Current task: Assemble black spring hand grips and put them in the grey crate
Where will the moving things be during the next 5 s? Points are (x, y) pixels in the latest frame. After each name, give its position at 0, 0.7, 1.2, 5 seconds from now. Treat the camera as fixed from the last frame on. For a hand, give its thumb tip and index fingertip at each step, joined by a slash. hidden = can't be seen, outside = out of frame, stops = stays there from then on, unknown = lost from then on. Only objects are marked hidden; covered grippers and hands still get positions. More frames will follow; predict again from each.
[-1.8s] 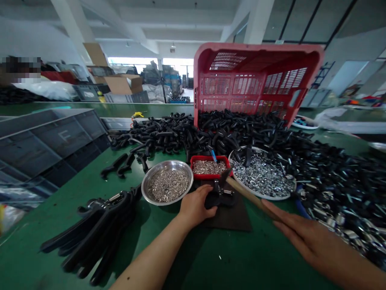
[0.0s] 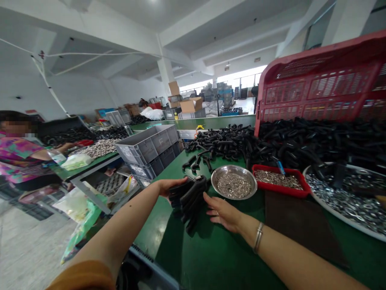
bunch of black hand grips: (191, 199) (202, 220) (206, 231) outside
left hand: (187, 178)/(188, 195) (204, 251)/(175, 198) (210, 275)/(198, 215) outside
right hand: (205, 192)/(204, 198) (203, 245)/(219, 191) (210, 263)/(219, 206) unknown

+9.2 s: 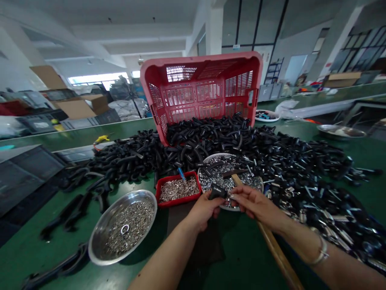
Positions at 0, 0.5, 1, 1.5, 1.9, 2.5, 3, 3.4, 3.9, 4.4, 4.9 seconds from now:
black grip handle: (216, 194) (193, 209) (195, 219) (180, 225) (179, 244) (181, 243) (171, 238) (173, 234) (174, 236) (174, 236) (180, 236)
steel spring: (232, 198) (207, 211) (203, 211) (191, 219) (182, 215) (179, 220) (172, 211) (171, 209) (172, 209) stops
small blue-handled tool: (182, 175) (182, 175) (182, 175) (182, 175) (182, 175) (182, 175) (182, 175) (191, 172) stops
left hand: (225, 198)/(221, 198) (204, 213)/(202, 211) (203, 219)/(201, 216) (188, 226)/(185, 224) (175, 225)/(184, 230) (178, 221)/(184, 234) (168, 215)/(173, 223) (168, 212)/(174, 219) (170, 212)/(176, 219) (170, 212)/(177, 220) (174, 212)/(183, 218)
right hand: (235, 195)/(230, 192) (212, 207)/(212, 207) (202, 203)/(202, 194) (188, 219)/(191, 212) (183, 221)/(181, 212) (180, 224)/(175, 218) (184, 195)/(184, 194) (182, 191)/(181, 192) (225, 183)/(222, 185) (217, 182)/(216, 184) (189, 206)/(186, 208)

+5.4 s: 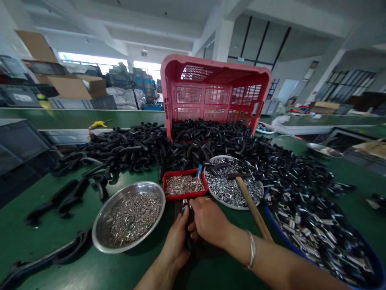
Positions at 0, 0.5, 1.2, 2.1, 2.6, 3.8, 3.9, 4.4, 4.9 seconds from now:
black grip handle: (189, 222) (187, 226) (183, 228) (182, 228) (184, 225) (188, 219) stops
steel spring: (185, 202) (187, 204) (185, 201) (183, 199) (182, 199) (206, 214) stops
adjusting screw with black knob: hidden hidden (196, 208) (191, 208) (190, 208) (199, 224) stops
left hand: (189, 205)/(192, 211) (190, 205)/(193, 210) (182, 208)/(188, 214) (186, 206)/(189, 209) (186, 205)/(188, 212) (202, 217)/(195, 204) (195, 193)/(191, 190) (191, 189)/(190, 187) (191, 194)/(190, 194)
right hand: (193, 211)/(188, 207) (271, 177)/(269, 176) (201, 212)/(195, 204) (192, 212)/(193, 208) (195, 208)/(197, 218) (224, 210)/(224, 208) (240, 205)/(240, 201) (250, 209)/(248, 202) (250, 211)/(247, 204)

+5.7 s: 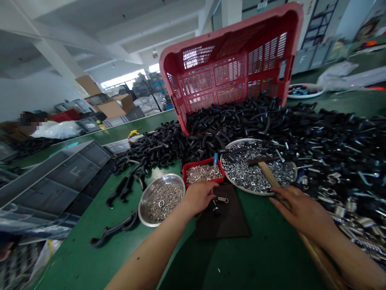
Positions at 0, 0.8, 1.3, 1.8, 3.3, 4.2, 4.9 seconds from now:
wooden-handled hammer: (281, 196) (243, 218) (256, 211) (290, 202) stops
black grip handle: (210, 204) (209, 208) (210, 207) (215, 208) (223, 226) (229, 219) (226, 225)
steel spring: (223, 200) (223, 200) (223, 200) (222, 190) (228, 199) (232, 193) (230, 195)
adjusting screw with black knob: (215, 209) (215, 209) (215, 209) (224, 203) hidden hidden hidden
black hooked grip handle: (106, 234) (106, 234) (106, 234) (106, 234) (112, 239) (217, 198) (218, 203)
left hand: (214, 195)/(218, 187) (220, 224)/(209, 201) (221, 223)/(207, 202) (230, 226)/(208, 202) (120, 230)/(118, 233) (215, 191)/(221, 196) (213, 193)/(223, 199)
right hand: (275, 199)/(272, 189) (274, 245)/(253, 218) (272, 232)/(259, 204) (232, 201)/(222, 201) (221, 207)/(224, 204) (225, 198)/(228, 195) (220, 200)/(223, 206)

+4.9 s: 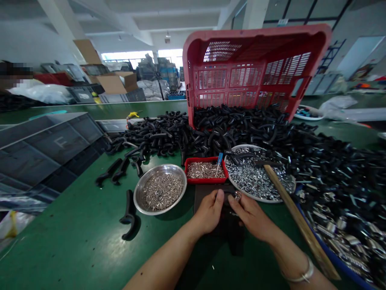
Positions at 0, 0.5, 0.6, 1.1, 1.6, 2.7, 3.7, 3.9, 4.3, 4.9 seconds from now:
black grip handle: (233, 224) (225, 224) (223, 223) (219, 224) (217, 206) (210, 208) stops
steel spring: (238, 196) (230, 196) (228, 193) (225, 191) (224, 196) stops
black hooked grip handle: (222, 201) (219, 201) (218, 199) (217, 195) hidden (207, 192) hidden hidden hidden hidden
left hand: (223, 190)/(229, 198) (219, 188)/(223, 199) (217, 187)/(222, 198) (234, 207)/(217, 190) (231, 220)/(214, 184) (203, 165)/(202, 164) (217, 190)/(213, 189) (217, 190)/(214, 190) (222, 201)/(215, 197) (225, 223)/(215, 185)
right hand: (229, 198)/(229, 205) (222, 195)/(219, 200) (220, 192)/(220, 199) (217, 188)/(216, 193) (221, 171)/(220, 175) (218, 175)/(215, 172) (226, 173)/(224, 174) (233, 183)/(230, 184) (235, 192)/(228, 192) (232, 197)/(225, 192)

